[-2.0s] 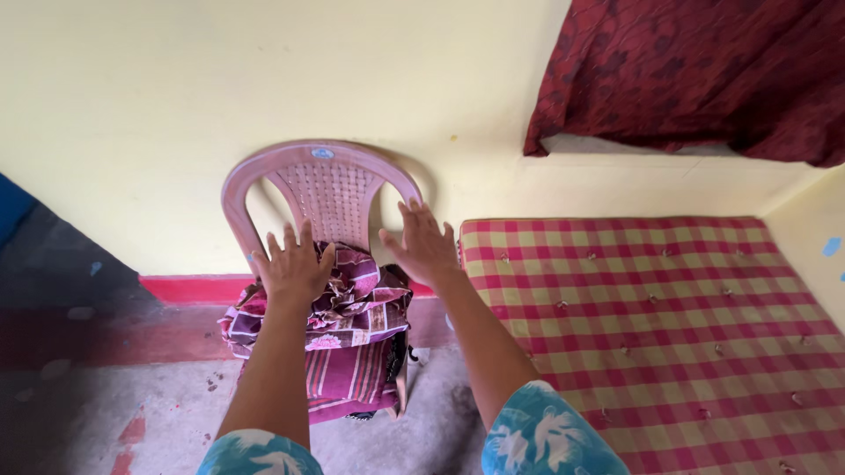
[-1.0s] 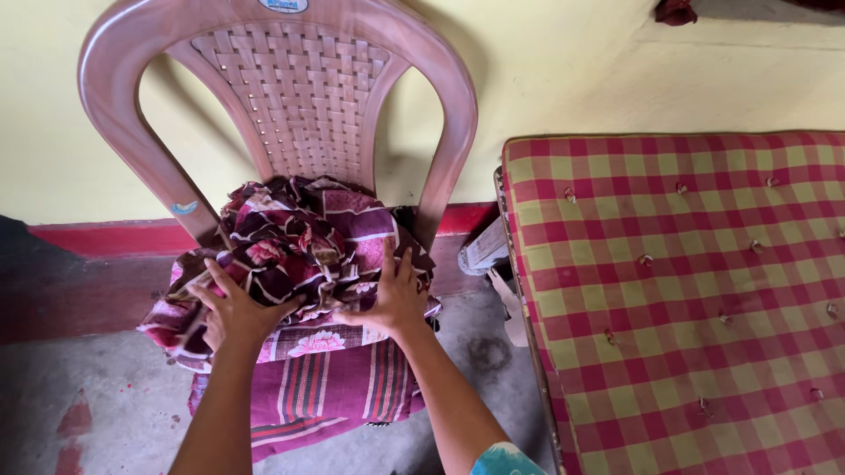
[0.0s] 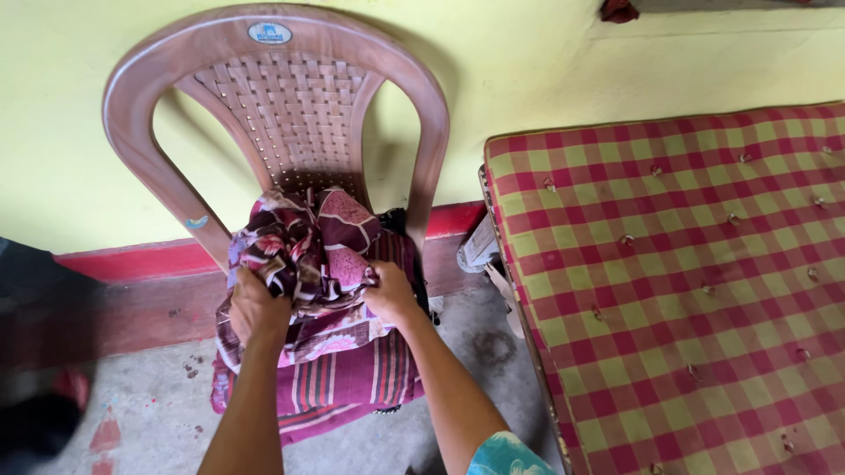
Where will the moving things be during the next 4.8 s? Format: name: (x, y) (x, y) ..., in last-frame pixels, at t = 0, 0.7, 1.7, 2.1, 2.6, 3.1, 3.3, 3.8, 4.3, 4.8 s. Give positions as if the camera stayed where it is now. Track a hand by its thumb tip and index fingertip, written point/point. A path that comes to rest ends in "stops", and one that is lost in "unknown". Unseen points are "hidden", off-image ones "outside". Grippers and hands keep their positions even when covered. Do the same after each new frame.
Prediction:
purple floral patterned bedsheet: (304, 274) (541, 169) hidden hidden hidden hidden hidden hidden outside hidden
left hand: (282, 301)/(249, 276) (492, 111)/(476, 66) unknown
right hand: (372, 293)/(361, 274) (608, 189)/(608, 180) unknown

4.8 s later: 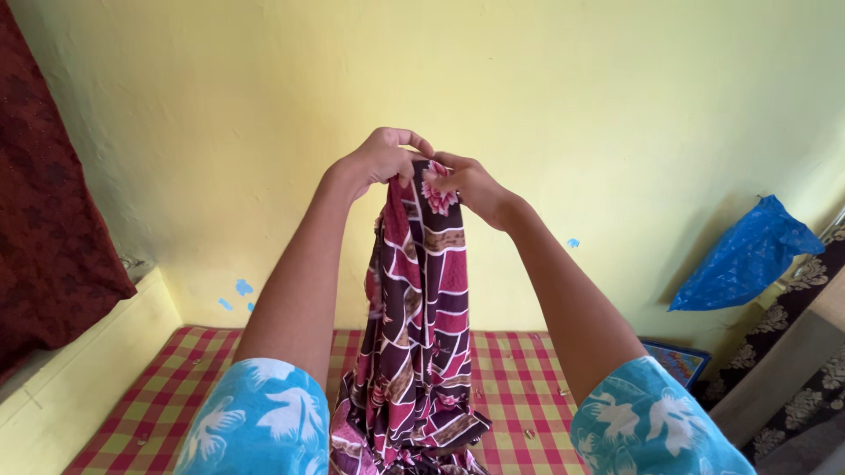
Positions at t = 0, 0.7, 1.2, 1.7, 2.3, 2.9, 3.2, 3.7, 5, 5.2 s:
left hand: (402, 184)/(425, 160) (392, 236)/(383, 230) (426, 186)/(437, 178) (382, 220)/(379, 232) (431, 189)/(427, 195) (383, 276)/(367, 283) (384, 217)/(383, 224) (445, 199)/(432, 208) (370, 171)/(357, 182) (383, 173)/(377, 193)
right hand: (427, 174)/(423, 153) (503, 154)/(500, 155) (440, 187)/(440, 198) (534, 145)/(520, 164) (435, 173)/(457, 207) (507, 148)/(509, 171) (490, 179)/(483, 189) (432, 220)/(435, 227) (457, 266)/(472, 257) (449, 227)/(454, 229)

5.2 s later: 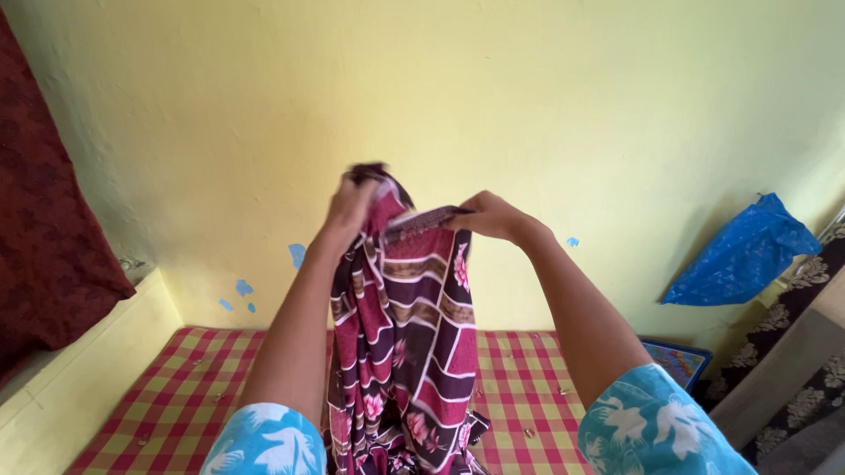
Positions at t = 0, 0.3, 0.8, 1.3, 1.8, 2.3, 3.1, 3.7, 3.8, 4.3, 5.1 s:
purple floral patterned bedsheet: (400, 336) (404, 335) (389, 329) (385, 342) (400, 329) (386, 334) (434, 336) (392, 349) (385, 355) (297, 377) (310, 340)
left hand: (383, 174)/(378, 194) (405, 202)/(381, 208) (343, 158)/(354, 171) (416, 205)/(405, 208) (340, 132)/(369, 139) (279, 138)/(305, 136) (52, 274)/(86, 251) (54, 301)/(84, 304) (56, 307)/(84, 311) (115, 366)/(112, 352) (152, 335)/(142, 335)
right hand: (450, 229)/(455, 231) (446, 220)/(454, 211) (511, 244)/(514, 240) (429, 198)/(440, 202) (386, 284)/(393, 230) (351, 295)/(354, 271) (499, 245)/(518, 237) (423, 290)/(434, 285) (413, 302)/(424, 292) (362, 355)/(367, 345) (340, 323)/(339, 311)

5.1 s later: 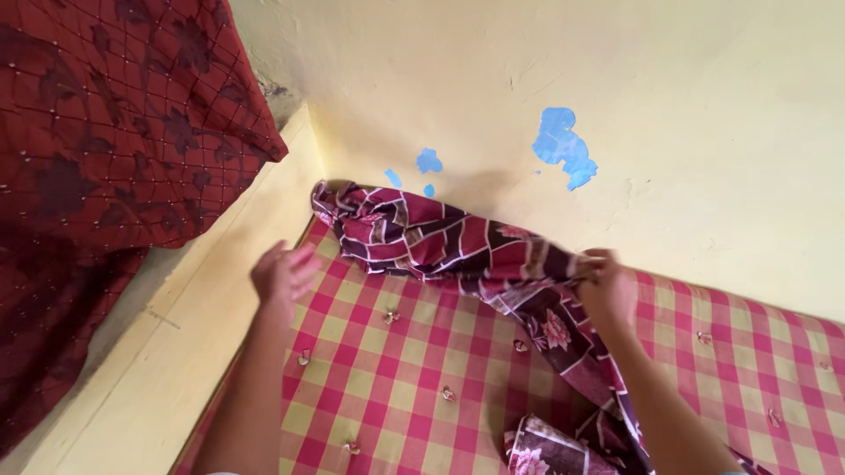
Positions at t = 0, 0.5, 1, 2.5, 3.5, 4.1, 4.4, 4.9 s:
purple floral patterned bedsheet: (528, 297) (568, 390) (646, 463) outside outside outside outside (422, 386)
left hand: (292, 254)/(274, 245) (470, 332)/(466, 309) (378, 349)/(357, 322) outside outside outside (363, 467)/(319, 448) (411, 362)/(347, 353)
right hand: (592, 285)/(587, 260) (492, 334)/(502, 326) (645, 328)/(652, 334) outside outside outside outside/(424, 474) (468, 359)/(456, 340)

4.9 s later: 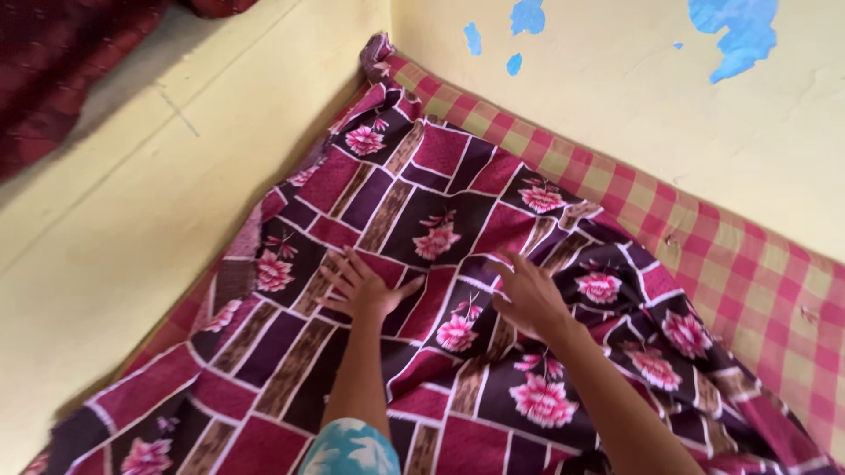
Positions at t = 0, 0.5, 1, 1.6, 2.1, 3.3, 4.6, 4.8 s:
purple floral patterned bedsheet: (429, 317) (458, 227) (432, 213) (423, 198) (408, 195) (408, 195) (346, 163) (346, 159)
left hand: (421, 281)/(343, 252) (435, 255)/(351, 219) (444, 251)/(361, 219) (447, 245)/(362, 214) (444, 246)/(359, 220) (444, 241)/(349, 210) (354, 52)/(308, 33) (337, 54)/(288, 25)
right hand: (497, 296)/(487, 269) (521, 174)/(520, 144) (496, 214)/(501, 135) (496, 207)/(502, 130) (490, 209)/(496, 134) (481, 195)/(489, 130) (428, 11)/(425, 13) (410, 44)/(412, 44)

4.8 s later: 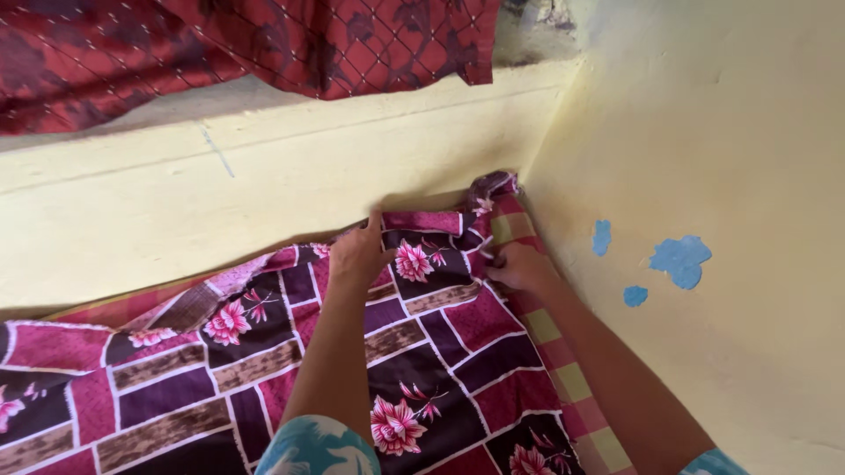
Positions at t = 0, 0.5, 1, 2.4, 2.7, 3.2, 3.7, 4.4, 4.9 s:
purple floral patterned bedsheet: (317, 363) (320, 361) (359, 347) (373, 353) (375, 357) (377, 339) (384, 329) (382, 329) (375, 336)
left hand: (398, 257)/(374, 212) (375, 221)/(361, 224) (361, 199)/(349, 202) (405, 265)/(378, 190) (397, 241)/(400, 179) (398, 238)/(392, 203) (427, 208)/(418, 210) (455, 264)/(434, 227) (449, 266)/(432, 218)
right hand: (491, 274)/(498, 272) (490, 228)/(471, 254) (572, 211)/(577, 199) (556, 241)/(583, 198) (576, 236)/(594, 196) (542, 265)/(543, 228) (498, 237)/(511, 233) (478, 240)/(517, 205) (489, 240)/(512, 210)

